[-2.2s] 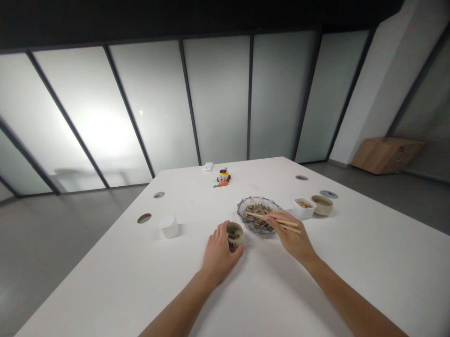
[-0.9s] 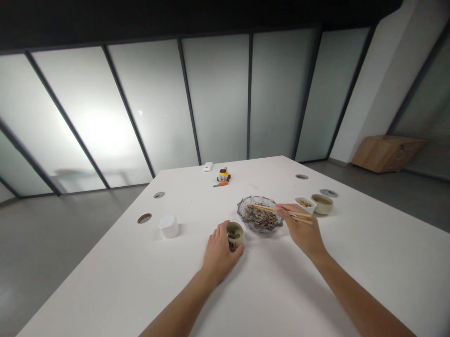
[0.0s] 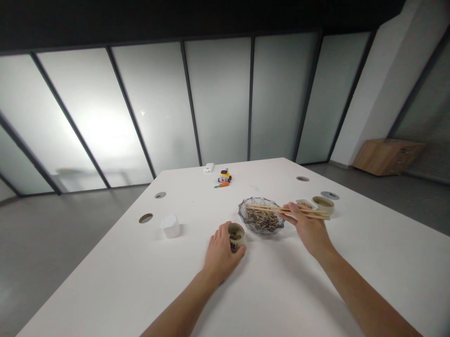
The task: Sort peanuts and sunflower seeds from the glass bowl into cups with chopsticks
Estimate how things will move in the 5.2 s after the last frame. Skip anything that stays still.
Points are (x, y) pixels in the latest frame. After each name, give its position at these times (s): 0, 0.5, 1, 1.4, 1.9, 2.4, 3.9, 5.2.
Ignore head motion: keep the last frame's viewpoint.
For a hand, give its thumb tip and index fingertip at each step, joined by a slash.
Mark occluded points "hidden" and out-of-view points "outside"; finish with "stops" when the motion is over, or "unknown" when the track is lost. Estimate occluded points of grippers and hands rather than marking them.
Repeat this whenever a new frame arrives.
right hand: (289, 203)/(286, 208) (286, 205)/(282, 211) (283, 209)/(280, 213) (278, 211)/(276, 214) (279, 211)/(277, 215) unknown

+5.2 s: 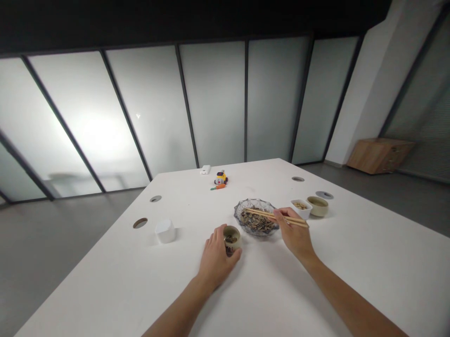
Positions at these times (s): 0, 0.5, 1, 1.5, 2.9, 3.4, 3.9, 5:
pair of wooden chopsticks: (277, 217) (279, 215) (273, 220) (281, 216) (245, 244) (253, 239) (247, 239) (269, 225)
left hand: (236, 251)/(228, 227) (236, 250)/(228, 227) (234, 250)/(225, 226) (234, 248)/(223, 225) (229, 245)/(218, 223) stops
right hand: (274, 209)/(274, 215) (280, 206)/(279, 213) (276, 208)/(274, 217) (282, 205)/(279, 215) (238, 244)/(237, 249) (248, 236)/(246, 241) (242, 240)/(237, 241) (269, 214)/(266, 224)

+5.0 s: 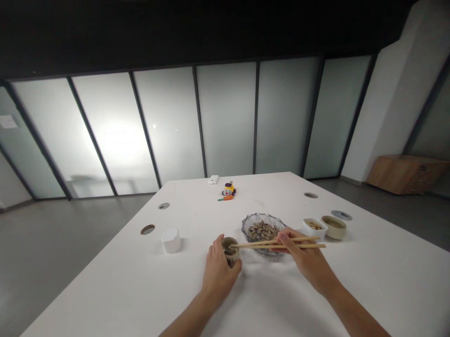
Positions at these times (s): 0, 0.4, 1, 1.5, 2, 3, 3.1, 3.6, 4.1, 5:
pair of wooden chopsticks: (280, 243) (294, 234) (286, 237) (286, 237) (294, 234) (296, 233) (292, 235) (286, 238) stops
olive-green ceramic cup: (230, 251) (234, 253) (241, 257) stops
left hand: (234, 262)/(224, 237) (238, 266)/(227, 239) (244, 274)/(234, 241) (244, 270)/(234, 242) (244, 270)/(234, 243) (244, 271)/(233, 243) (245, 271)/(234, 243) (245, 269)/(234, 243) (246, 269)/(236, 243) (246, 269)/(238, 243)
right hand: (280, 231)/(276, 242) (291, 226)/(287, 231) (282, 232)/(277, 235) (281, 232)/(277, 238) (292, 224)/(288, 228) (294, 225)/(289, 230) (287, 228)/(284, 233) (281, 232)/(277, 237) stops

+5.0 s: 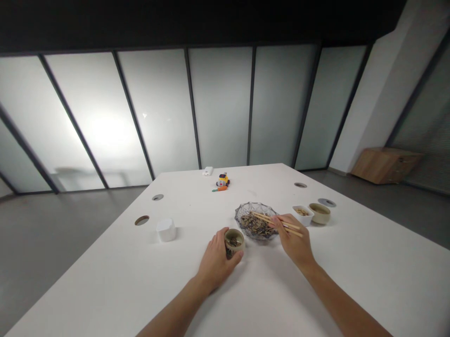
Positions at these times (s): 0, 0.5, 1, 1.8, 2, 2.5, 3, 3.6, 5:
right hand: (274, 217)/(270, 222) (271, 217)/(268, 223) (275, 216)/(271, 221) (284, 210)/(280, 217) (273, 218)/(269, 224) (271, 220)/(267, 223) (270, 220)/(266, 224) (274, 217)/(271, 221) (268, 219)/(264, 222)

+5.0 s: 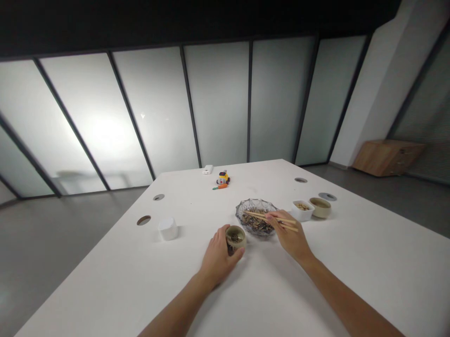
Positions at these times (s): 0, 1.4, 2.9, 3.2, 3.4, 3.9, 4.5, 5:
pair of wooden chopsticks: (271, 219) (277, 217) (224, 248) (230, 241) (262, 215) (282, 213) (275, 221) (287, 218)
right hand: (268, 215)/(264, 218) (275, 210)/(270, 215) (214, 244)/(213, 252) (224, 236)/(221, 245) (254, 210)/(251, 215) (277, 208)/(275, 213) (268, 219)/(266, 222) (283, 212)/(279, 216)

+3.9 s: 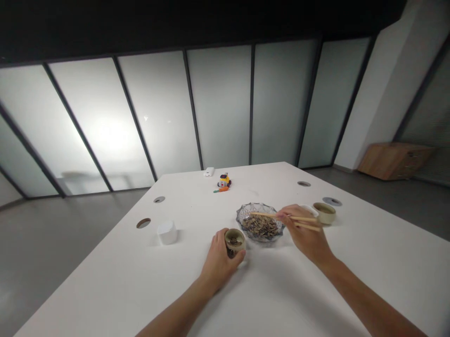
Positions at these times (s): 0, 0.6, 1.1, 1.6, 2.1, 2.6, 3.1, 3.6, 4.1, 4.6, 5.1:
pair of wooden chopsticks: (285, 219) (278, 227) (290, 225) (288, 226) (281, 229) (279, 227) (285, 227) (281, 224) (287, 224) (290, 222) (291, 225)
right hand: (280, 214)/(277, 219) (271, 225)/(269, 228) (286, 218)/(282, 222) (293, 217)/(288, 224) (277, 223)/(274, 227) (273, 222)/(272, 226) (290, 214)/(287, 221) (277, 223)/(273, 225) (283, 219)/(280, 222) (293, 214)/(291, 219) (289, 217)/(285, 222)

